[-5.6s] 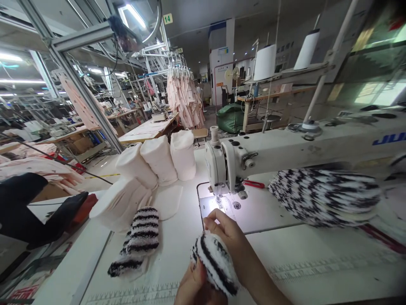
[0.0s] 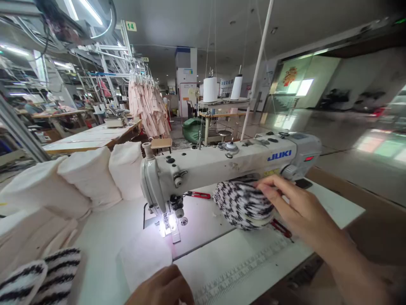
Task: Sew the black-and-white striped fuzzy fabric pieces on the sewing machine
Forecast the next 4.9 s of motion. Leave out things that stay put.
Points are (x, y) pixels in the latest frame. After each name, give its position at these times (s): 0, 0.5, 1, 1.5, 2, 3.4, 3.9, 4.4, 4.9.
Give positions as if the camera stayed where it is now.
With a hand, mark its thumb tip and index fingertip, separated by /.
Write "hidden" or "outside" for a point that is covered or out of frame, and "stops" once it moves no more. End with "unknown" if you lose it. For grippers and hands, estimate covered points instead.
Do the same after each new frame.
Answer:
black-and-white striped fuzzy piece: (249, 191) (255, 187) (168, 280) (145, 282) (142, 275) (144, 271) (157, 263) (161, 256) (154, 261)
white lining piece: hidden (143, 258) (143, 258) hidden hidden hidden hidden hidden (165, 298)
right hand: (260, 187)/(258, 190) (282, 174)/(273, 172) unknown

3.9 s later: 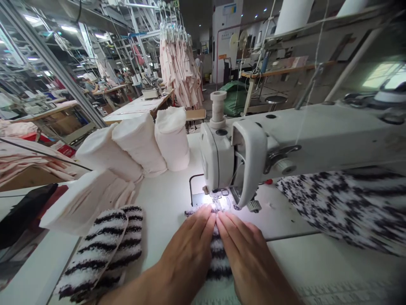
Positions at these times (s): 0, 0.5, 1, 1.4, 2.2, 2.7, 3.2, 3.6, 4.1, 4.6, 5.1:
black-and-white striped fuzzy piece: (214, 246) (217, 238) (211, 242) (213, 244) (208, 221) (201, 201) (200, 208) (201, 211) (205, 219) (209, 222) (209, 222)
left hand: (206, 238)/(219, 218) (205, 235)/(220, 216) (198, 255)/(202, 261) (201, 260)/(207, 264) (210, 240)/(224, 242) (205, 217)/(219, 212) (201, 213)/(210, 215) (201, 217)/(212, 210) (201, 215)/(212, 212) (208, 230)/(216, 217) (213, 246)/(220, 237)
right hand: (240, 244)/(218, 220) (242, 240)/(219, 219) (239, 242)/(226, 249) (250, 261)/(226, 253) (234, 272)/(216, 248) (237, 245)/(212, 222) (246, 220)/(222, 214) (231, 249)/(210, 222) (238, 244)/(214, 217) (247, 232)/(218, 215) (269, 255)/(229, 224)

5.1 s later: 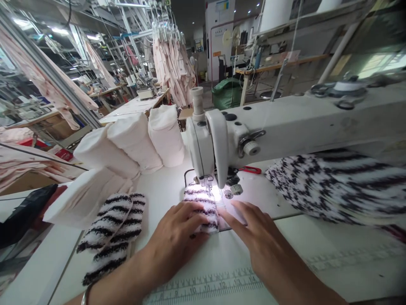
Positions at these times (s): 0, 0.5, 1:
black-and-white striped fuzzy piece: (201, 210) (199, 205) (191, 184)
left hand: (204, 230)/(210, 222) (202, 226)/(213, 223) (197, 205)/(208, 200)
right hand: (255, 235)/(219, 211) (235, 239)/(214, 218) (232, 214)/(211, 200)

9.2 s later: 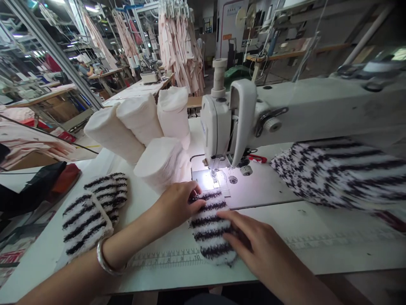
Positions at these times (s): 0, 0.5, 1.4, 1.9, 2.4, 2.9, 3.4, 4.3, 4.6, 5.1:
black-and-white striped fuzzy piece: (212, 226) (212, 225) (212, 214) (212, 204) (207, 203) (209, 204) (208, 198) (200, 174) (199, 178) (201, 181)
left hand: (204, 201)/(199, 199) (204, 197)/(199, 200) (205, 210)/(217, 193) (202, 199)/(216, 185) (200, 211)/(204, 216) (204, 213)/(206, 218) (203, 215)/(219, 216) (202, 190)/(210, 186) (201, 187)/(209, 186) (201, 185)/(207, 184)
right hand: (227, 230)/(216, 215) (232, 230)/(218, 208) (232, 214)/(215, 195) (232, 206)/(213, 186) (236, 201)/(219, 203) (234, 203)/(222, 208) unknown

